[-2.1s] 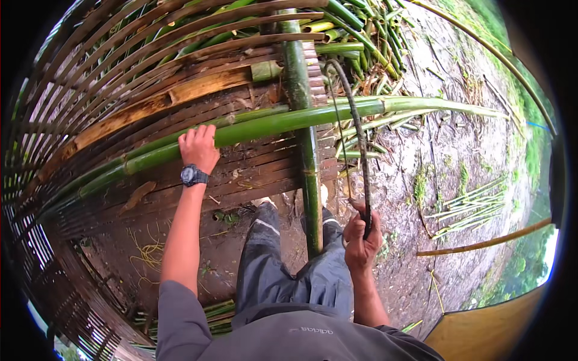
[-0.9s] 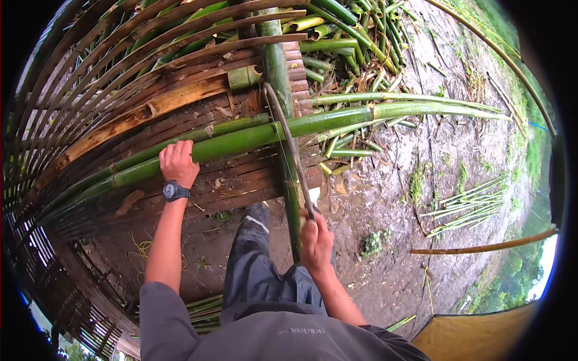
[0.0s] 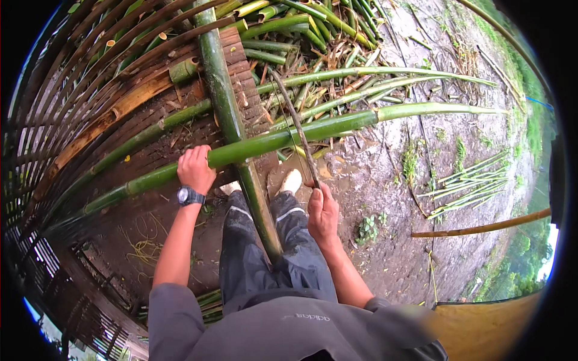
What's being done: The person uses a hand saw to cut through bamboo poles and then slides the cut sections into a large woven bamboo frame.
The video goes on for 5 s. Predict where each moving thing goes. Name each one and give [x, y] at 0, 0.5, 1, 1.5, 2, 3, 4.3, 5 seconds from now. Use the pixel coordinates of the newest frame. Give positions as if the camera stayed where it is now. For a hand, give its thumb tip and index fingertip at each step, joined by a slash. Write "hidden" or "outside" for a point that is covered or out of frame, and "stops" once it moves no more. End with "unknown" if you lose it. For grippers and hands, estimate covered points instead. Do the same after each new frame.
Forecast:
bow saw: [299, 131] [298, 122] [298, 105] [295, 98] [294, 105] [293, 97] [285, 92] [296, 113]
thick green bamboo pole: [257, 145] [253, 143] [256, 141] [257, 141] [254, 141] [251, 138] [246, 133] [248, 138]
right hand: [315, 191]/[310, 183] [315, 172]/[311, 166] [310, 140]/[306, 138] [303, 123]/[300, 121] [305, 140]/[303, 138] [306, 140]/[298, 138] [296, 134]/[293, 134] [311, 164]/[307, 159]

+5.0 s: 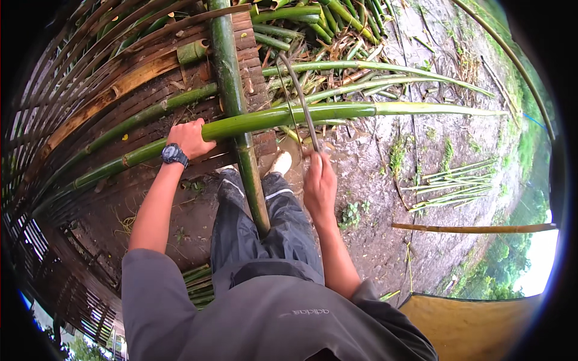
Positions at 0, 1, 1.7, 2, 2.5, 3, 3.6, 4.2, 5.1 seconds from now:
bow saw: [304, 106] [319, 141] [317, 139] [297, 86] [299, 90] [322, 150] [301, 109] [295, 97] [297, 95]
right hand: [314, 157]/[310, 151] [330, 199]/[324, 194] [327, 203]/[319, 200] [303, 113]/[297, 115] [306, 134]/[299, 132] [333, 207]/[325, 203] [312, 159]/[308, 154] [299, 138]/[297, 136] [301, 109]/[300, 113]

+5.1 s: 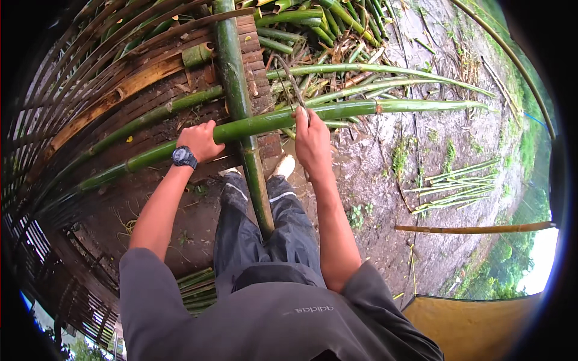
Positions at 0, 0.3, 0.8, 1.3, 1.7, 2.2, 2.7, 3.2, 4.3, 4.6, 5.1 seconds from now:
bow saw: [297, 94] [298, 90] [296, 94] [312, 136] [300, 93] [304, 100] [304, 95] [301, 92] [178, 75] [171, 80] [171, 80]
thick green bamboo pole: [255, 125] [255, 123] [248, 122] [251, 119] [254, 122] [252, 116] [256, 116] [251, 110] [120, 198] [132, 186] [193, 257]
left hand: [221, 141]/[212, 127] [220, 138]/[211, 125] [220, 140]/[210, 124] [215, 139]/[207, 127] [217, 142]/[209, 126] [214, 136]/[209, 120] [219, 130]/[210, 120] [217, 132]/[209, 122] [212, 133]/[209, 129] [198, 149]/[196, 150] [272, 200]/[270, 200]
right hand: [301, 108]/[300, 112] [308, 131]/[304, 129] [306, 132]/[301, 133] [330, 188]/[319, 185] [309, 114]/[305, 119] [312, 141]/[306, 142] [310, 139]/[301, 138] [315, 137]/[310, 141] [233, 106]/[220, 90] [300, 131]/[288, 110] [358, 143]/[357, 131]

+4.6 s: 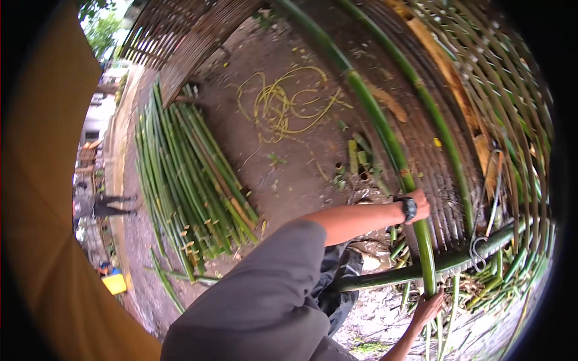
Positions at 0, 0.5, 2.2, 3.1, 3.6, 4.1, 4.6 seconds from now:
thick green bamboo pole: [393, 149] [289, 205] hidden hidden [217, 137] stops
yellow-green bamboo pole section: hidden hidden [446, 310] [435, 333] [422, 322] [368, 260] [360, 151]
left hand: [411, 210]/[411, 208] [373, 288]/[372, 286] [367, 282]/[371, 276] [404, 317]/[414, 309] [386, 297]/[398, 287] [268, 151]/[301, 142] [339, 148]/[342, 147]
right hand: [424, 291]/[442, 280] [417, 333]/[426, 329] [356, 301]/[351, 304] [399, 303]/[398, 296] [389, 325]/[397, 320] [408, 315]/[429, 303] [408, 261]/[416, 251]

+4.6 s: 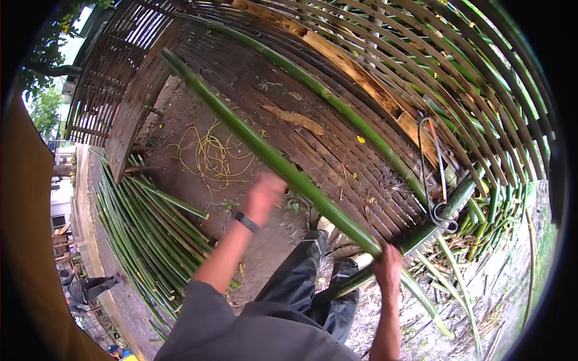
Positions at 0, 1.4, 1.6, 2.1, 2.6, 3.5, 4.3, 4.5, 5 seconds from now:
bow saw: [434, 171] [434, 171] [434, 171] [431, 165] [447, 194] [459, 215] [424, 242] [436, 225] [439, 282]
yellow-green bamboo pole section: [294, 179] [357, 152] [372, 168] [354, 152] [357, 150] [385, 164] [405, 186] [404, 186] [406, 235]
left hand: [273, 183]/[277, 180] [317, 114]/[318, 87] [346, 152]/[366, 143] [352, 151]/[363, 149] [346, 138]/[355, 138] [350, 146]/[369, 134] [381, 173]/[387, 165] [381, 173]/[388, 166] [390, 229]/[396, 223]
right hand: [378, 256]/[382, 244] [415, 233]/[425, 223] [409, 221]/[421, 210] [431, 214]/[444, 202] [439, 241]/[446, 232] [427, 259]/[429, 255] [386, 278]/[388, 278] [403, 256]/[405, 256] [406, 307]/[405, 308]

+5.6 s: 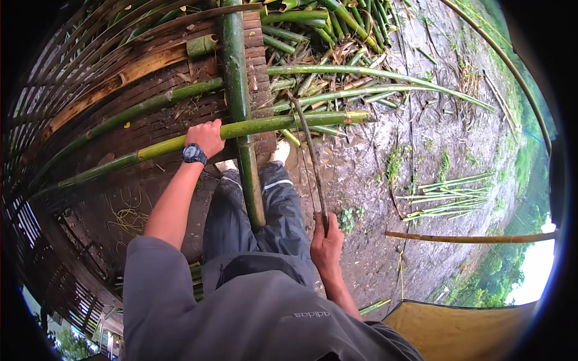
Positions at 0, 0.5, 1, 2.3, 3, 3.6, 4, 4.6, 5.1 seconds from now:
bow saw: [312, 155] [310, 139] [306, 109] [305, 103] [304, 97] [308, 99] [312, 94] [307, 120] [306, 98]
yellow-green bamboo pole section: [226, 132] [224, 129] [227, 125] [228, 120] [228, 121] [231, 120] [234, 118] [226, 119] [230, 116]
left hand: [221, 135]/[216, 126] [222, 131]/[214, 124] [223, 132]/[216, 126] [221, 125]/[213, 117] [217, 123]/[210, 115] [225, 121]/[215, 116] [226, 122]/[217, 114] [219, 126]/[213, 117] [222, 118]/[218, 109]
right hand: [318, 216]/[319, 214] [317, 193]/[316, 192] [310, 150]/[311, 151] [308, 153]/[310, 155] [311, 130]/[312, 134] [310, 147]/[310, 147] [316, 134]/[316, 135] [315, 174]/[315, 174] [313, 134]/[313, 136]

